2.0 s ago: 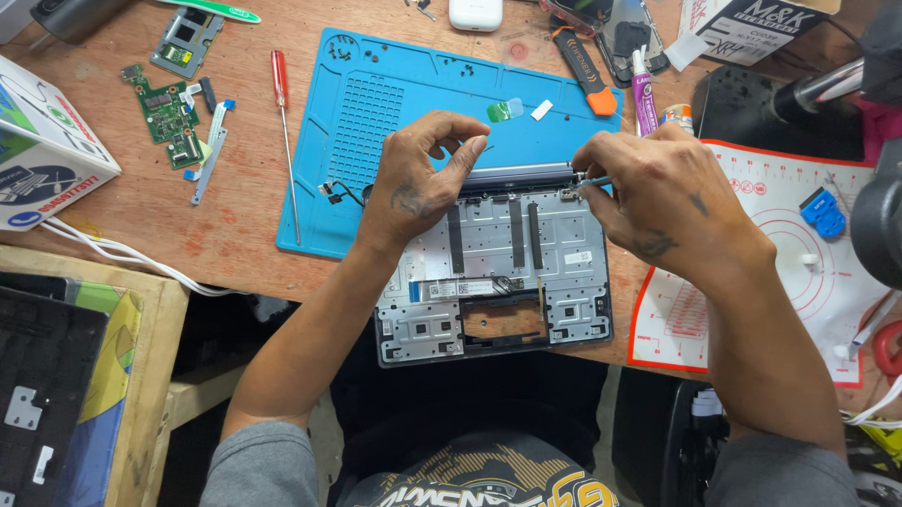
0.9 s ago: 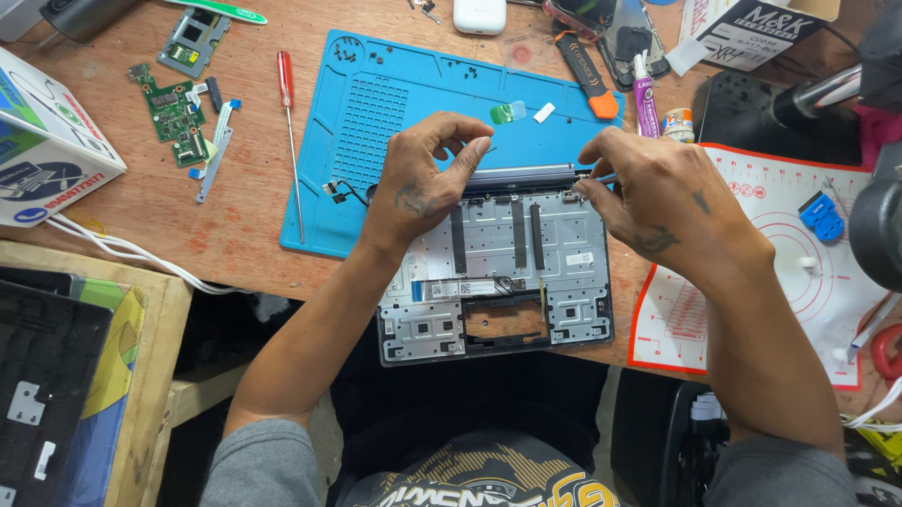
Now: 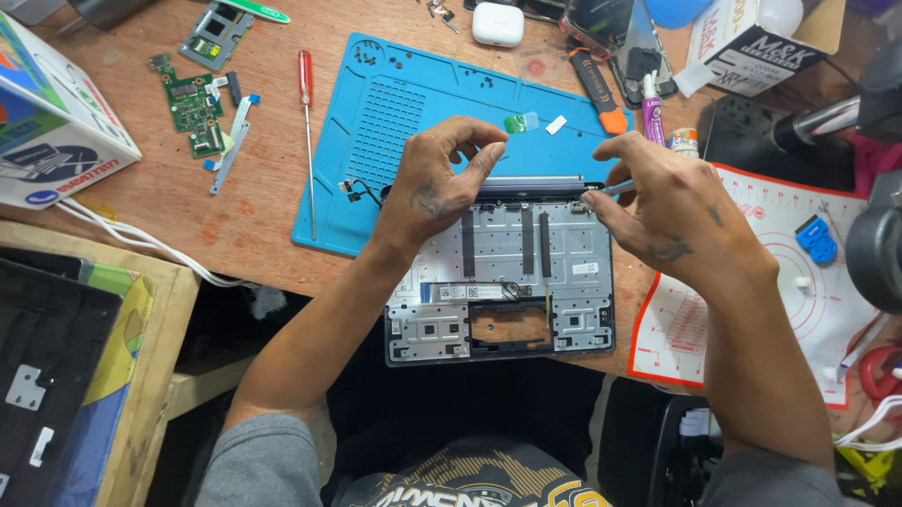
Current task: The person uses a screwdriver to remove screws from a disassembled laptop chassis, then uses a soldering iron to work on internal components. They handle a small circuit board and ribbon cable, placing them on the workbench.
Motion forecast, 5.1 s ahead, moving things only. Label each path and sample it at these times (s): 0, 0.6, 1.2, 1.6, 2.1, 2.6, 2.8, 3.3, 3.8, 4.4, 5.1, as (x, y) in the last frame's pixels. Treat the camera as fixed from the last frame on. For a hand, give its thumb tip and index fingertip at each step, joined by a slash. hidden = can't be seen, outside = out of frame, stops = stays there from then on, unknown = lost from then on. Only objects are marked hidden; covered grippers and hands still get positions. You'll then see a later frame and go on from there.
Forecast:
small blue precision screwdriver: (620, 187) (647, 156) (613, 187) stops
thin black cable with connector: (361, 189) (361, 189) (361, 189) (361, 189) (361, 189) (361, 189) (361, 189) (361, 189) (358, 208) (392, 255) (367, 235)
left hand: (501, 148)/(506, 139) (498, 147)/(500, 143) (458, 116)/(463, 110) (345, 192)/(348, 185) (373, 206)/(352, 177) (372, 209)/(353, 180) (362, 207)/(344, 170) (368, 210)/(347, 155) (373, 206)/(368, 198) (406, 265)/(404, 250) (369, 257)/(349, 211)
right hand: (589, 198)/(602, 158) (655, 161)/(659, 150) (612, 206)/(620, 182) (610, 211)/(620, 181) (613, 213)/(619, 176) (611, 213)/(618, 176) (609, 215)/(616, 178) (612, 220)/(621, 182) stops

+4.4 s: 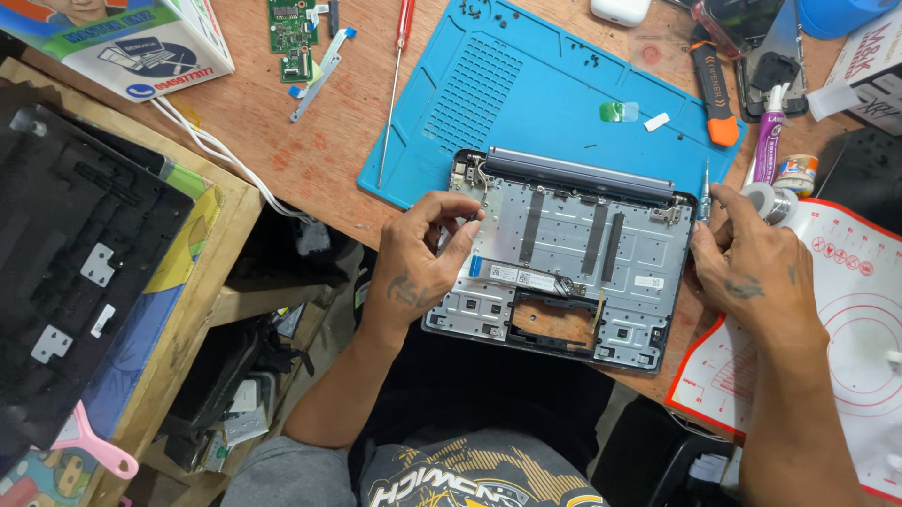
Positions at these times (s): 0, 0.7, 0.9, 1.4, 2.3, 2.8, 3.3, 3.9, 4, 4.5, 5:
green circuit board: (290, 31) (290, 31) (290, 31) (290, 31) (297, 11) (288, 16) (259, 24) (469, 142) (471, 147) (302, 108) (338, 133)
thin black cable with connector: (462, 215) (442, 191) stops
left hand: (474, 228)/(476, 213) (440, 212)/(432, 162) (446, 213)/(438, 168) (329, 94)/(322, 67) (312, 37)/outside (306, 35)/outside (273, 3)/outside (432, 131)/(426, 97) (431, 138)/(424, 105) (285, 111)/(265, 103) (306, 108)/(298, 114)

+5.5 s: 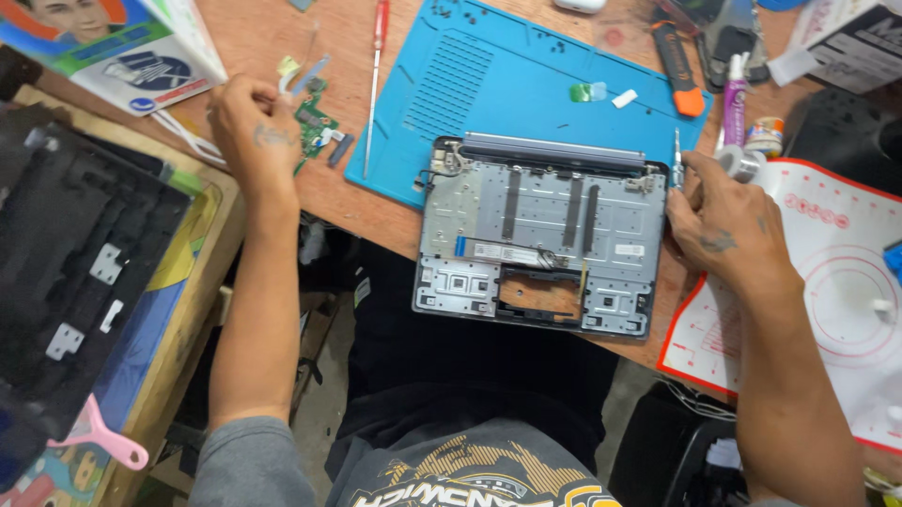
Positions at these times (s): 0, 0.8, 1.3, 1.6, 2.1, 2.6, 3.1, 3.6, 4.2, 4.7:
thin metal bracket strip: (310, 75) (361, 95) (413, 116) (519, 190) (525, 193) (522, 195) (533, 188) (518, 232) (529, 239) (544, 238)
white ribbon cable with blue ends: (286, 80) (311, 64) stops
left hand: (286, 96)/(270, 100) (288, 86)/(272, 93) (405, 142)/(396, 146) (518, 206)/(500, 219) (529, 219)/(506, 233) (536, 220)/(508, 234) (518, 216)/(503, 221) (512, 236)/(509, 232) stops

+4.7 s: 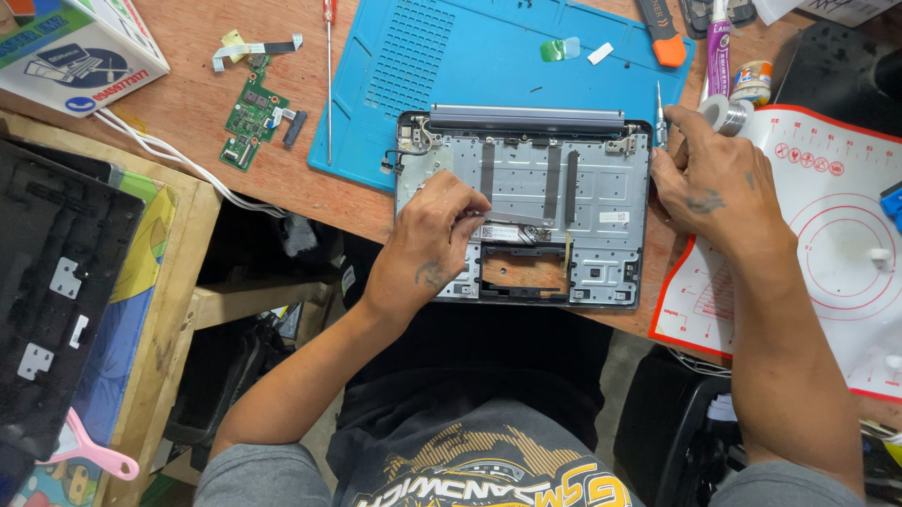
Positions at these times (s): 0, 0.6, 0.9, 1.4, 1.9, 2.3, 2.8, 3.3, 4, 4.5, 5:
thin metal bracket strip: (505, 220) (501, 161) (484, 162) (482, 171) (485, 177) (486, 174) (500, 208) (482, 197) (483, 181) stops
left hand: (478, 217)/(483, 208) (474, 190)/(464, 198) (465, 185)/(456, 194) (482, 210)/(471, 216) (482, 193)/(471, 199) (485, 203)/(469, 206) (473, 199)/(467, 191) (456, 172)/(470, 172) (484, 155)/(488, 139) (503, 221)/(481, 191) (471, 172)/(476, 160)

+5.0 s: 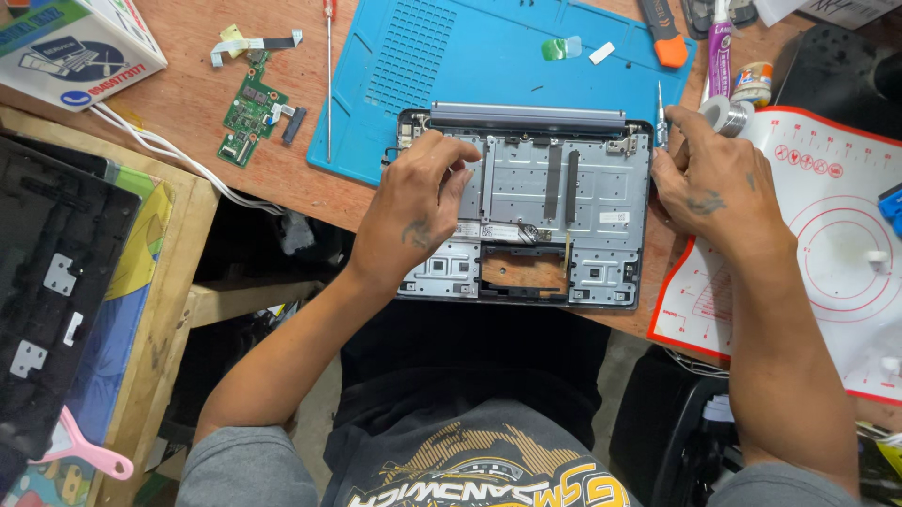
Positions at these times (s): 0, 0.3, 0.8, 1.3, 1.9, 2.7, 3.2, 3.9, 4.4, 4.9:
left hand: (470, 171)/(475, 159) (489, 161)/(488, 142) (487, 153)/(481, 149) (487, 148)/(480, 147) (486, 147)/(479, 147) (488, 146)/(482, 147) (498, 162)/(481, 147) (499, 163)/(476, 136) (501, 165)/(475, 153) (501, 166)/(478, 156)

